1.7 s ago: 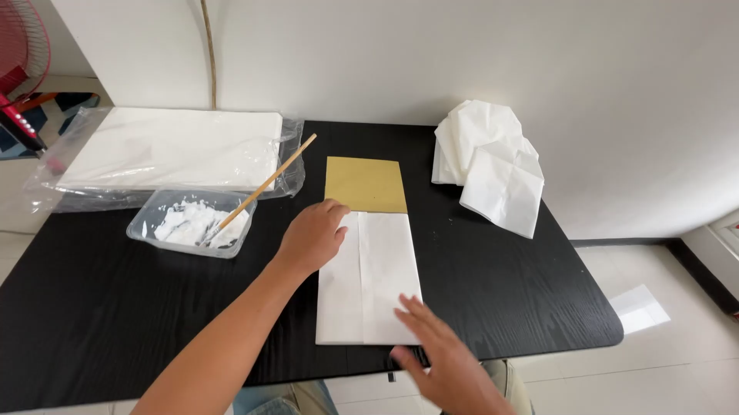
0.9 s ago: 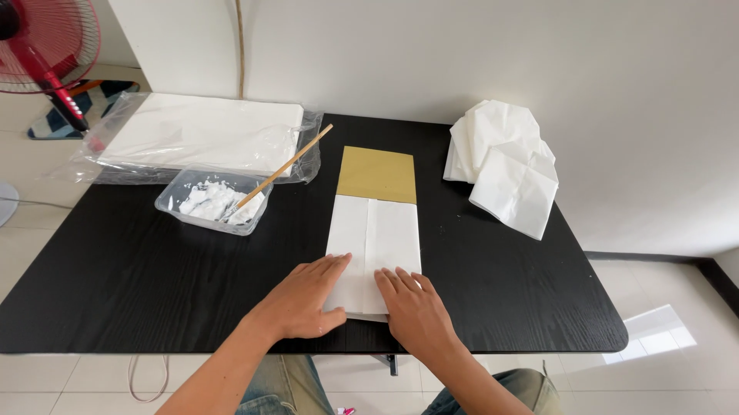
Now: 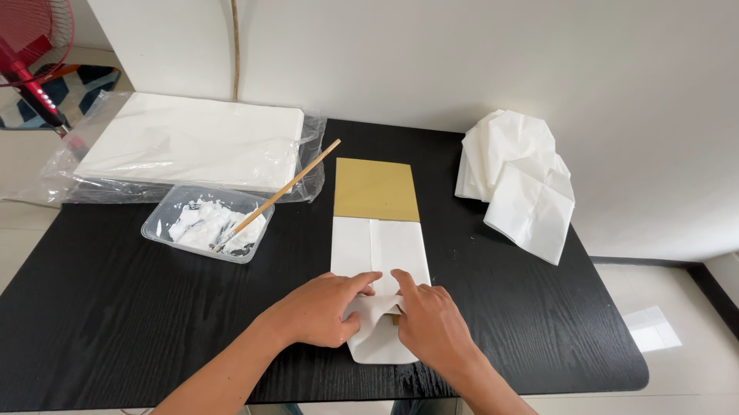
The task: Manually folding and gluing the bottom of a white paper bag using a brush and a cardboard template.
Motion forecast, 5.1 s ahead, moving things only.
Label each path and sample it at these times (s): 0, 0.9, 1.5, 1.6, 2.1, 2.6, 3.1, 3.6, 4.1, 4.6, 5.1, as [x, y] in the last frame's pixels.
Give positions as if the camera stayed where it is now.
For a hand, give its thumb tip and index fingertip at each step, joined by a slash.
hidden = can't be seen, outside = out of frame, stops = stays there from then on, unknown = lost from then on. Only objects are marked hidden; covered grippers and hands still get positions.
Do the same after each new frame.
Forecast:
left hand: [358, 319]/[379, 276] [358, 315]/[379, 278] [360, 288]/[372, 272] [356, 291]/[371, 274] [350, 287]/[358, 269] [344, 283]/[348, 269] [332, 287]/[341, 284] [334, 287]/[345, 262] [332, 293]/[346, 260] [348, 286]/[346, 258] [358, 274]/[340, 231]
right hand: [412, 312]/[394, 275] [403, 297]/[383, 301] [433, 301]/[406, 282] [418, 307]/[404, 287] [412, 295]/[407, 283] [406, 293]/[406, 290] [439, 295]/[422, 284] [417, 296]/[415, 275] [416, 300]/[413, 279] [411, 295]/[414, 279] [404, 284]/[411, 257]

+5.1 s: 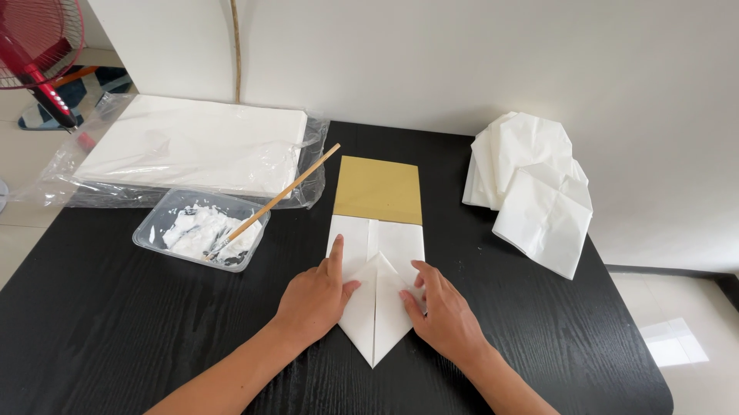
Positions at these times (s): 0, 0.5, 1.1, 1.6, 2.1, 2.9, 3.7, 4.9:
white paper bag: [376, 284] [375, 282] [376, 276] [376, 277] [375, 278] [371, 270] [361, 268] [391, 250]
wooden glue brush: [275, 199] [275, 199] [275, 199] [275, 199] [275, 199] [275, 199] [275, 199] [268, 186]
left hand: [357, 285]/[340, 238] [357, 303]/[371, 271] [371, 340]/[371, 266] [378, 349]/[372, 258] [380, 353]/[377, 256] [378, 343]/[395, 284] [376, 330]/[386, 281] [367, 314]/[383, 288]
right hand: [406, 296]/[413, 267] [385, 309]/[387, 286] [365, 357]/[384, 275] [366, 318]/[375, 264] [365, 318]/[379, 258] [397, 235]/[401, 214] [307, 165]/[314, 175] [255, 176]/[255, 184]

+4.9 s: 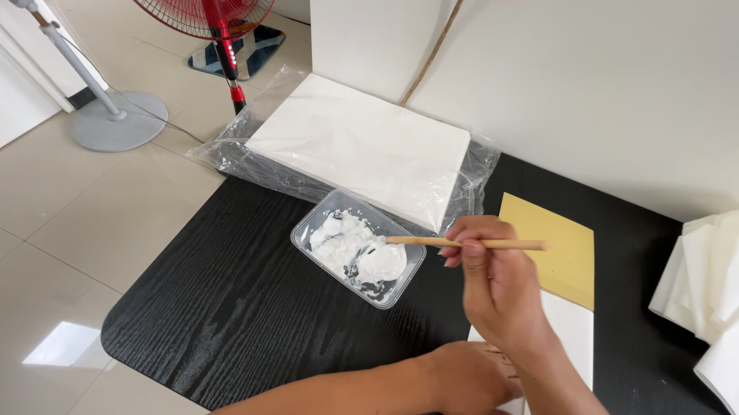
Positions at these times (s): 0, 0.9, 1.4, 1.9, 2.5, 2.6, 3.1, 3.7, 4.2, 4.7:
white paper bag: [560, 352] [540, 371] [537, 364] [546, 367] [539, 371] [538, 371] [535, 377] [543, 386] [539, 378] [529, 366]
wooden glue brush: [460, 242] outside outside [693, 394] [649, 414] outside [644, 407] [643, 409] [704, 412] outside
left hand: outside/[531, 389] outside outside/[549, 411] outside/[550, 393] [529, 375]/[526, 360] [517, 362]/[513, 336] [515, 364]/[515, 307] [526, 369]/[528, 350] [519, 409]/[542, 411] outside/[549, 414]
right hand: [472, 242]/[459, 244] outside outside outside [562, 382]/[574, 374] [568, 386]/[568, 366] [564, 393]/[561, 371] [573, 399]/[573, 388] outside outside

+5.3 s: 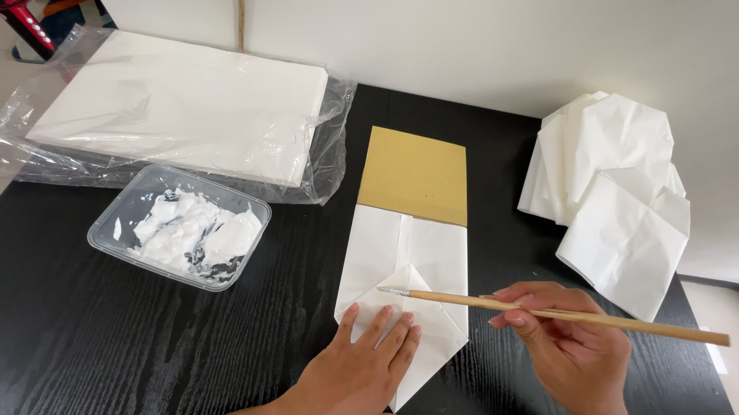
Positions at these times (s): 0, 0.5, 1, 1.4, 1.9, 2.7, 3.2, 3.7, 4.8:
wooden glue brush: [552, 314] [568, 321] [565, 329] [572, 337] [552, 351] [570, 330] [554, 330] [556, 354] [562, 327]
left hand: [402, 371]/[415, 330] [400, 374]/[417, 331] [406, 406]/[417, 331] [404, 409]/[417, 330] [400, 372]/[416, 329] [425, 410]/[419, 315] [430, 410]/[418, 308] stops
right hand: [512, 316]/[520, 308] [523, 316]/[532, 312] [514, 322]/[523, 317] [513, 327]/[524, 324] [498, 338]/[507, 332] [526, 326]/[543, 320] [511, 325]/[526, 325] [503, 334]/[512, 342] [510, 305]/[545, 324]

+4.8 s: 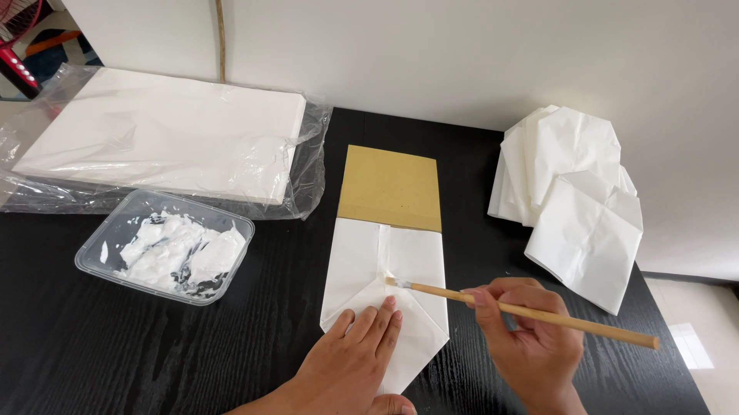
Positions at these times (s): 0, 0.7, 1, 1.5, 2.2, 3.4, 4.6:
wooden glue brush: [521, 311] [544, 320] [496, 187] [408, 153] [365, 174] [582, 239] [538, 304]
right hand: [475, 296]/[506, 310] [492, 301]/[509, 298] [459, 205]/[447, 174] [393, 161]/[364, 146] [354, 179]/[331, 161] [578, 221]/[576, 232] [502, 296]/[504, 296]

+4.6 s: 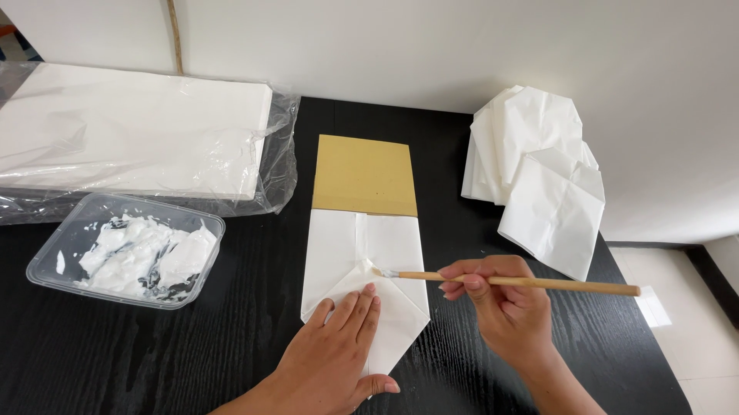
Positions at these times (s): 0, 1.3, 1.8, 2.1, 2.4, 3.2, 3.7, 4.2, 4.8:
wooden glue brush: [506, 281] [452, 217] [233, 201] [231, 211] [225, 212] stops
left hand: [401, 387]/[377, 300] [400, 381]/[375, 300] [398, 390]/[379, 311] [400, 389]/[382, 310] [390, 371]/[378, 306] [397, 385]/[378, 315] [347, 328]/[352, 273] [340, 298]/[347, 259] [348, 334]/[368, 275]
right hand: [471, 276]/[473, 277] [441, 209]/[439, 209] [222, 178]/[237, 192] [215, 196]/[234, 206] [364, 267]/[374, 246] [378, 303]/[380, 288] [368, 304]/[368, 286] [369, 301]/[364, 285] [384, 333]/[368, 311]

